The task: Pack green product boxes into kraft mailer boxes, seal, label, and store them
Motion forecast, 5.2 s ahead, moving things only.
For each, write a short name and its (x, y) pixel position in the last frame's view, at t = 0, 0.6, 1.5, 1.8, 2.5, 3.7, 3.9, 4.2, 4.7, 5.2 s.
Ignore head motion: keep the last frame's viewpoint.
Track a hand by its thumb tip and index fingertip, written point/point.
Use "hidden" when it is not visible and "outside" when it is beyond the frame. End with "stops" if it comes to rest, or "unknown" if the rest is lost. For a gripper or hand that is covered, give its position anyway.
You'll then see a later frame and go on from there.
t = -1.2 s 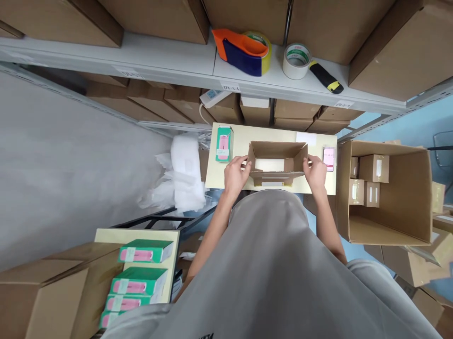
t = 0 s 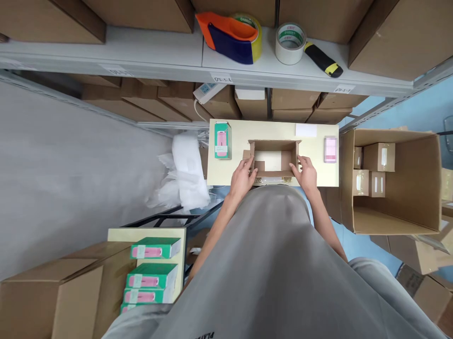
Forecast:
orange and blue tape dispenser: (230, 38) (230, 38) (230, 38) (230, 38) (230, 38) (243, 77) (257, 126) (265, 147) (264, 157) (253, 159)
left hand: (255, 169)/(254, 155) (266, 171)/(260, 158) (258, 160)/(256, 155) (252, 157)/(256, 154) (252, 142)/(255, 142) (239, 125)/(235, 121) (252, 151)/(248, 149) (257, 169)/(256, 167) (242, 153)/(241, 144) (225, 149)/(230, 148)
right hand: (292, 162)/(294, 156) (297, 153)/(292, 162) (295, 155)/(294, 155) (294, 157)/(294, 154) (291, 145)/(289, 141) (238, 97)/(245, 89) (253, 144)/(254, 133) (257, 165)/(257, 155) (258, 169)/(261, 162) (247, 175)/(252, 163)

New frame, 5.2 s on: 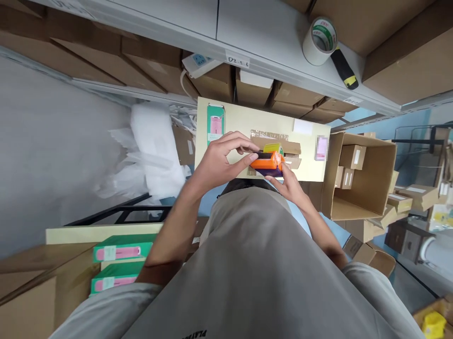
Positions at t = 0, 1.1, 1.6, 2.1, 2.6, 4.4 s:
kraft mailer box: (276, 153) (276, 153) (276, 153) (276, 153) (264, 152) (276, 153)
orange and blue tape dispenser: (269, 161) (304, 165) (293, 154) (282, 154) (281, 154) (315, 155)
left hand: (259, 156)/(258, 153) (276, 155)/(268, 160) (250, 149)/(246, 151) stops
right hand: (265, 177)/(265, 164) (307, 177)/(308, 175) (289, 158)/(297, 160) (277, 157)/(287, 160) (277, 157)/(289, 161) (299, 158)/(300, 160)

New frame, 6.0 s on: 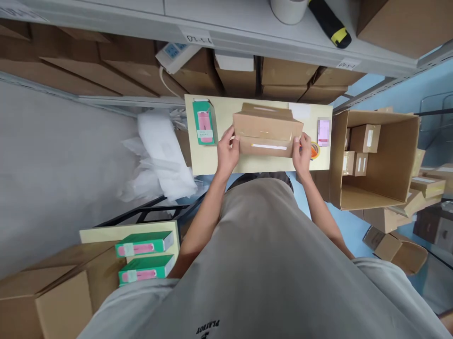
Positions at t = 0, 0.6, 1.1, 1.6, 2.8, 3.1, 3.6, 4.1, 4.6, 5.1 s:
kraft mailer box: (267, 132) (255, 134) (253, 134) (252, 137) (257, 146) (253, 146) (246, 166) (213, 204) outside outside
left hand: (241, 135)/(239, 127) (232, 157)/(233, 154) (225, 131)/(227, 124) (220, 144)/(222, 140) (238, 140)/(234, 133) (217, 137)/(218, 138) (216, 178)/(219, 179) (187, 223)/(189, 222) outside outside
right hand: (297, 139)/(292, 135) (280, 152)/(277, 155) (286, 127)/(280, 131) (290, 146)/(282, 148) (285, 151)/(285, 149) (288, 149)/(288, 152) (267, 151)/(273, 148) (247, 161)/(249, 159) (115, 282)/(131, 263) outside/(72, 323)

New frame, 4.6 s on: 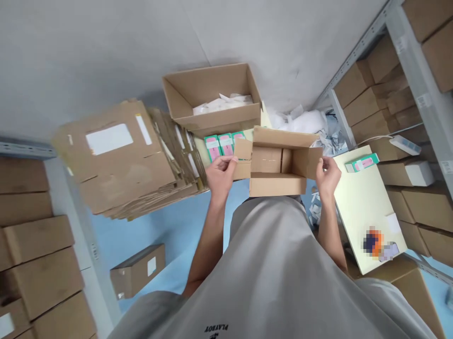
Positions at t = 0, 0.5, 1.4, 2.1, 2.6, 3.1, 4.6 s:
kraft mailer box: (279, 163) (223, 145) (236, 137) (220, 140) (219, 141) (213, 140) (207, 137)
left hand: (236, 158)/(234, 160) (179, 151)/(179, 152) (252, 131)/(249, 128) (245, 138)/(241, 137) (198, 139)/(189, 130) (177, 140)/(175, 135) (183, 128)/(183, 119)
right hand: (320, 159)/(317, 160) (255, 127)/(257, 132) (299, 145)/(294, 148) (277, 135)/(273, 139) (240, 135)/(250, 136) (249, 131)/(252, 134) (192, 112)/(193, 113)

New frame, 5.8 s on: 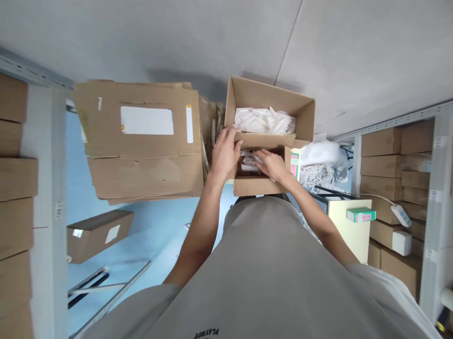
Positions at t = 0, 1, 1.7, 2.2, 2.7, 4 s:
kraft mailer box: (260, 166) (261, 163) (261, 166) (260, 166) (284, 180) (361, 251)
handful of white paper filler: (251, 162) (252, 166) (252, 166) (256, 168) (273, 179) (348, 240)
small bunch of white paper filler: hidden (282, 117) (258, 159) (260, 161) (289, 182) (365, 247)
left hand: (244, 139)/(242, 131) (242, 138)/(239, 134) (242, 141)/(242, 130) (238, 166)/(219, 146) (255, 173)/(249, 177) (365, 230)/(359, 226)
right hand: (254, 163)/(250, 156) (277, 129)/(273, 125) (269, 164)/(267, 156) (286, 176)/(290, 173) (319, 196)/(315, 193) (368, 282)/(358, 277)

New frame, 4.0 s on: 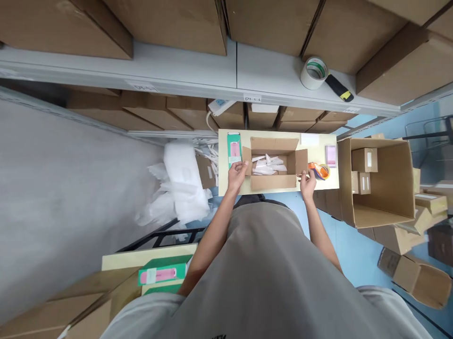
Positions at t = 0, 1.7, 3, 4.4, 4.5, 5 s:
kraft mailer box: (274, 164) (274, 163) (274, 163) (276, 165) (276, 170) (218, 241)
green and pink product box: (234, 148) (274, 163) (271, 161) (274, 165) (274, 170) (219, 230)
handful of white paper filler: (268, 167) (265, 155) hidden (276, 174) (276, 179) (224, 247)
left hand: (245, 161)/(243, 164) (263, 176)/(263, 160) (258, 169)/(264, 155) (246, 167)/(245, 171) (245, 172)/(244, 177) (179, 262)/(183, 266)

